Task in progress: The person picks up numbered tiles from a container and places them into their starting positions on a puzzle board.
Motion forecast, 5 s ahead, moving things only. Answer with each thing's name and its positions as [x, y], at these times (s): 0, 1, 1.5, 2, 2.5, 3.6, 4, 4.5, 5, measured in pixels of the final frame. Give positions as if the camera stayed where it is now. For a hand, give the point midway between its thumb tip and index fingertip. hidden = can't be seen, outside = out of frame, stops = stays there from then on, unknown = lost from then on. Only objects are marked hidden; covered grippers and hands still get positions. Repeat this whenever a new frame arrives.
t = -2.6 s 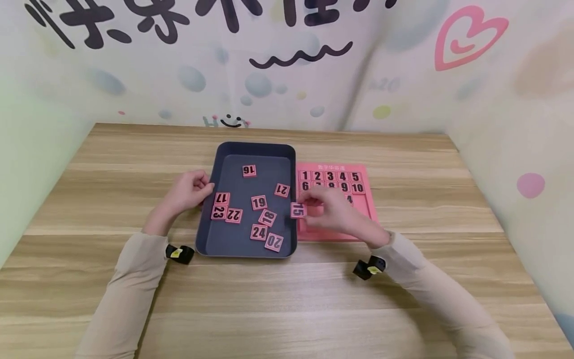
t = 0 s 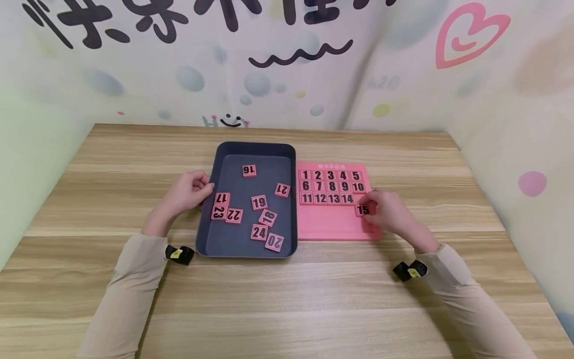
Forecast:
pink number tile 16: [249, 171] [249, 171] [249, 171] [249, 171] [249, 170] [268, 168] [298, 185] [316, 211] [318, 218]
right hand: [361, 211] [324, 174] [268, 162] [248, 160] [246, 169] [265, 169] [296, 187] [313, 214] [313, 221]

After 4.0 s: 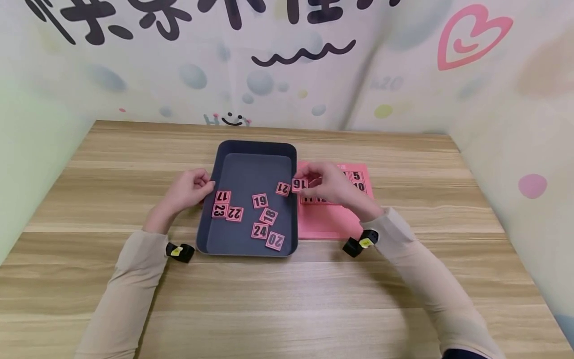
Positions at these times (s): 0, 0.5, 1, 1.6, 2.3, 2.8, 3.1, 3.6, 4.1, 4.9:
pink number tile 16: [300, 184] [317, 211] [319, 217] [318, 217] [309, 213] stops
right hand: [297, 186] [314, 213] [313, 220] [318, 223] [316, 219] [314, 215] [302, 200] [254, 181] [226, 185] [223, 193]

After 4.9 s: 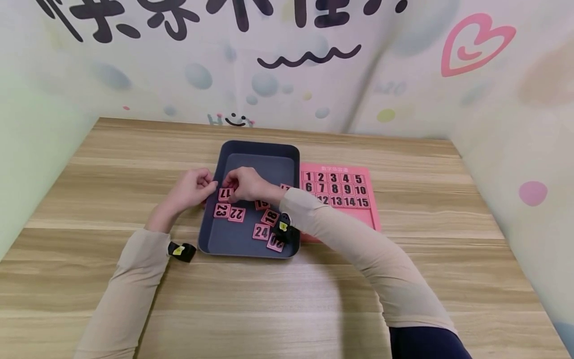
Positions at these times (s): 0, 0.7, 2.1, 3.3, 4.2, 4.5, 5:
pink number tile 17: [225, 194] [253, 183] [330, 219] [325, 214] hidden hidden [325, 212]
right hand: [226, 193] [252, 184] [327, 222] [327, 222] [292, 207] [272, 210] [265, 216]

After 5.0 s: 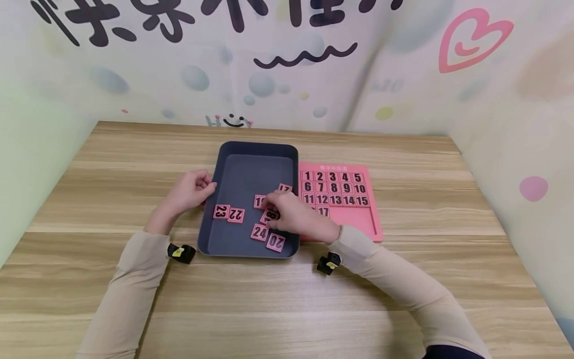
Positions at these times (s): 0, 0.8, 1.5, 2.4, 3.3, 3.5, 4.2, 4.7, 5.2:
pink number tile 18: [269, 216] [272, 213] [310, 213] [340, 222] [344, 220] [341, 219] [337, 212] hidden hidden
right hand: [263, 216] [267, 213] [308, 214] [338, 223] [340, 219] [342, 218] [340, 216] [299, 196] [265, 192]

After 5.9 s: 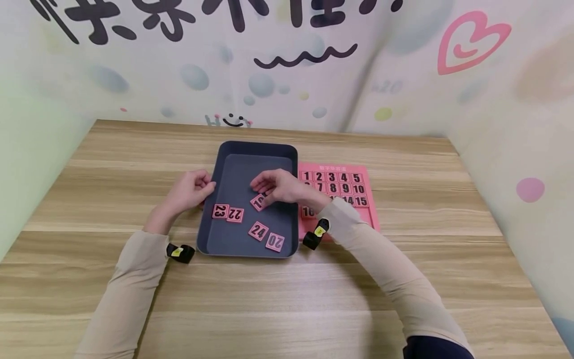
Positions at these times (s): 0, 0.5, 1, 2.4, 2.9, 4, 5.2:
pink number tile 19: [259, 202] [259, 202] [256, 201] [335, 202] [352, 213] stops
right hand: [256, 195] [257, 201] [255, 201] [333, 203] [352, 214] [345, 208] [267, 234]

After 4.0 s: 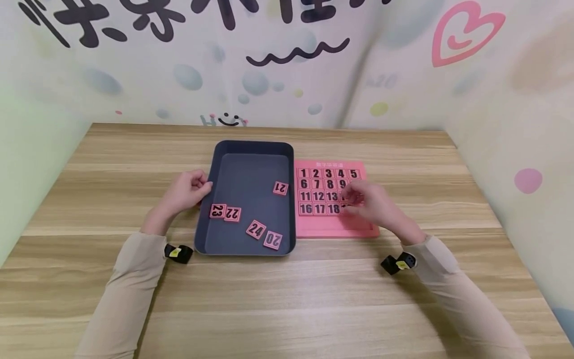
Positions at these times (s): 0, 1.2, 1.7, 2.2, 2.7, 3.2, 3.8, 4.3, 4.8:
pink number tile 20: [273, 239] [271, 240] [268, 230] [263, 220] [264, 219] [261, 212] [279, 207] [315, 205] [348, 207]
right hand: [341, 205] [263, 233] [261, 231] [256, 222] [264, 221] [261, 213] [281, 209] [316, 208] [349, 209]

